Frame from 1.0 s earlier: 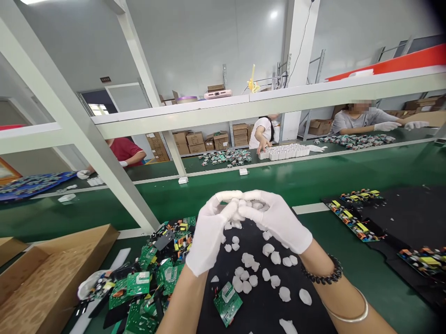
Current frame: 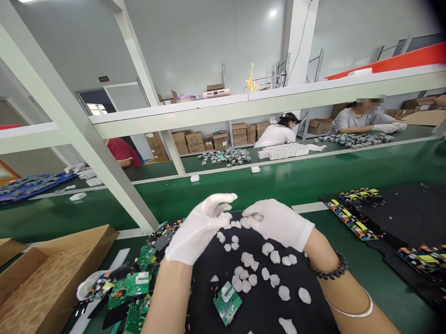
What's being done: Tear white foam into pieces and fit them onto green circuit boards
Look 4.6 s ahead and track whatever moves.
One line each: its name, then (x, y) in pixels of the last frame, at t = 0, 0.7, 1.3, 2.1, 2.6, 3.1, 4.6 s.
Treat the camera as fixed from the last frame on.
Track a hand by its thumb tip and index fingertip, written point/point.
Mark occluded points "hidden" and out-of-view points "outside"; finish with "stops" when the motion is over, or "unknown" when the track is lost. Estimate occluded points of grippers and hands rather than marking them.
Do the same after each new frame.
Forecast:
wad of white foam: (252, 221) (261, 212) (284, 207) (293, 205) (266, 205) (258, 209) (285, 204)
left hand: (231, 217)/(233, 200) (254, 217)/(252, 195) (256, 231)/(255, 234) (253, 228)/(254, 226) (274, 229)/(259, 186) (262, 221)/(257, 191) (253, 227)/(254, 222)
right hand: (249, 220)/(248, 224) (252, 202)/(251, 202) (277, 181)/(256, 175) (284, 177)/(266, 174) (266, 185)/(256, 173) (264, 200)/(252, 181) (280, 190)/(264, 176)

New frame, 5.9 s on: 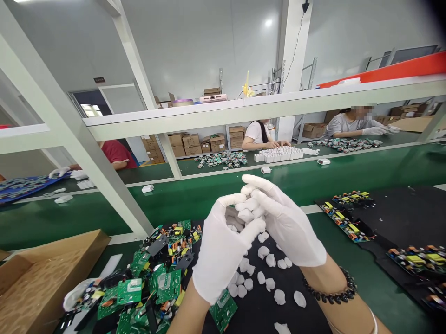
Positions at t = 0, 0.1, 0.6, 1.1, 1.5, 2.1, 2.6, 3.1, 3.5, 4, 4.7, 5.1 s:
wad of white foam: (250, 208) (249, 211) (248, 213) (283, 190) (274, 195) (257, 206) (249, 208) (291, 185) (289, 186) (248, 208) (244, 212) (238, 207)
left hand: (260, 220)/(246, 201) (254, 218)/(242, 208) (246, 216)/(239, 208) (224, 200)/(223, 190) (248, 239)/(254, 228) (273, 225)/(250, 195) (256, 217)/(248, 202) (268, 237)/(280, 239) (310, 274)/(314, 263) (254, 212)/(246, 200) (242, 207)/(240, 206) (233, 201)/(234, 197)
right hand: (259, 192)/(248, 179) (254, 197)/(243, 181) (255, 194)/(242, 181) (299, 175)/(289, 160) (285, 176)/(273, 165) (263, 187)/(253, 176) (257, 192)/(249, 182) (296, 164)/(292, 160) (296, 168)/(289, 161) (251, 200)/(237, 189) (240, 218)/(235, 196) (245, 197)/(232, 187)

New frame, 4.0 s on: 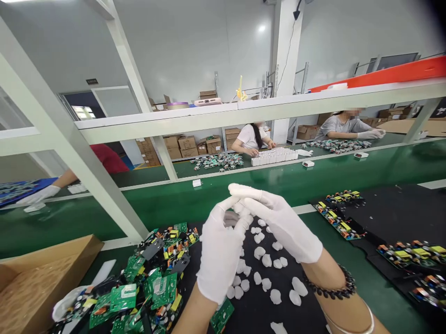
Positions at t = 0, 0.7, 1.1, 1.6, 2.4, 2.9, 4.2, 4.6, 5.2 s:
wad of white foam: (242, 210) (238, 213) (233, 208) (233, 213) (239, 210) (247, 207) (263, 259) (248, 283) (243, 293)
left hand: (249, 213)/(241, 201) (236, 209)/(235, 208) (228, 202)/(229, 199) (235, 210)/(235, 210) (233, 210)/(237, 206) (220, 203)/(217, 195) outside (231, 272)/(234, 286) (242, 293)/(237, 282)
right hand: (245, 202)/(232, 191) (235, 219)/(230, 198) (240, 198)/(227, 189) (232, 217)/(224, 200) (239, 212)/(232, 196) (230, 216)/(231, 196) (250, 278)/(245, 275) (245, 286)/(233, 270) (243, 288)/(234, 275)

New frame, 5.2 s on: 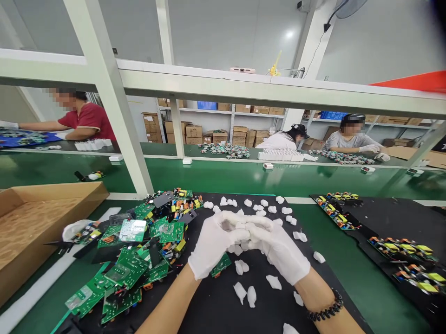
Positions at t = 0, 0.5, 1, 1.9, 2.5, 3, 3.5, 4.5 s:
wad of white foam: (249, 234) (267, 223) (253, 240) (256, 239) (265, 222) (256, 231) (277, 215) (273, 212)
left hand: (248, 233)/(243, 226) (235, 226)/(239, 219) (253, 233)/(251, 240) (252, 234)/(250, 246) (244, 228)/(250, 223) (246, 225)/(247, 231) (228, 227)/(231, 223) (231, 241)/(245, 234)
right hand: (251, 227)/(241, 221) (271, 214)/(263, 204) (243, 244)/(237, 229) (247, 242)/(244, 228) (276, 215)/(274, 206) (254, 229)/(256, 222) (284, 209)/(280, 203) (278, 210)/(274, 205)

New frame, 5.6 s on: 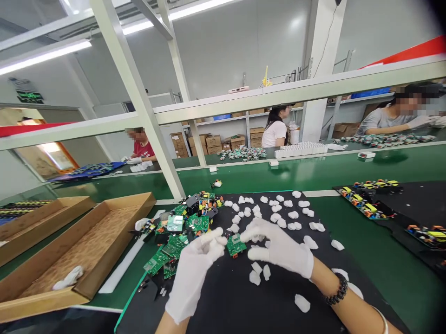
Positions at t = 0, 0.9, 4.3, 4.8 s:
green circuit board: (236, 245) (240, 234) (246, 217) (248, 207)
small white foam piece: hidden hidden (245, 225) (247, 209)
left hand: (226, 241)/(223, 229) (245, 241)/(245, 226) (252, 218)/(248, 210) (239, 194)/(247, 195)
right hand: (251, 251)/(241, 237) (270, 208)/(267, 200) (249, 216)/(243, 206) (250, 216)/(247, 196)

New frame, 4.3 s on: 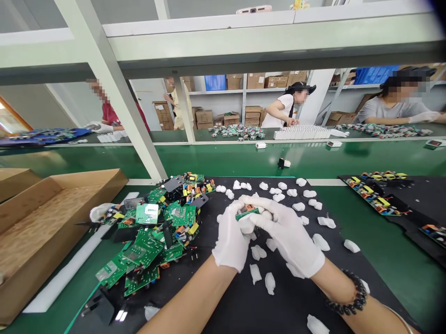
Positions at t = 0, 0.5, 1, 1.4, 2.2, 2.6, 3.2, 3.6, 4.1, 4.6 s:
green circuit board: (247, 213) (251, 201) (259, 198) (263, 197) (255, 197) (254, 199) (255, 200) (258, 201) (262, 200) (260, 196)
small white foam piece: (246, 225) (250, 203) (254, 199) (257, 198) (252, 199) (253, 202) (255, 203) (257, 204) (261, 201) (259, 197)
left hand: (255, 215)/(249, 203) (240, 182)/(250, 183) (253, 194)/(259, 205) (257, 199)/(258, 204) (266, 204)/(254, 200) (261, 210)/(254, 202) (261, 205)/(257, 202) (266, 213)/(258, 205) (269, 207)/(262, 208) (267, 204)/(263, 194)
right hand: (253, 214)/(244, 198) (253, 213)/(251, 185) (258, 207)/(255, 184) (261, 200)/(257, 185) (267, 193)/(253, 192) (264, 196)/(254, 192) (262, 199)/(257, 191) (265, 199)/(259, 194) (269, 195)/(260, 196) (265, 201)/(256, 190)

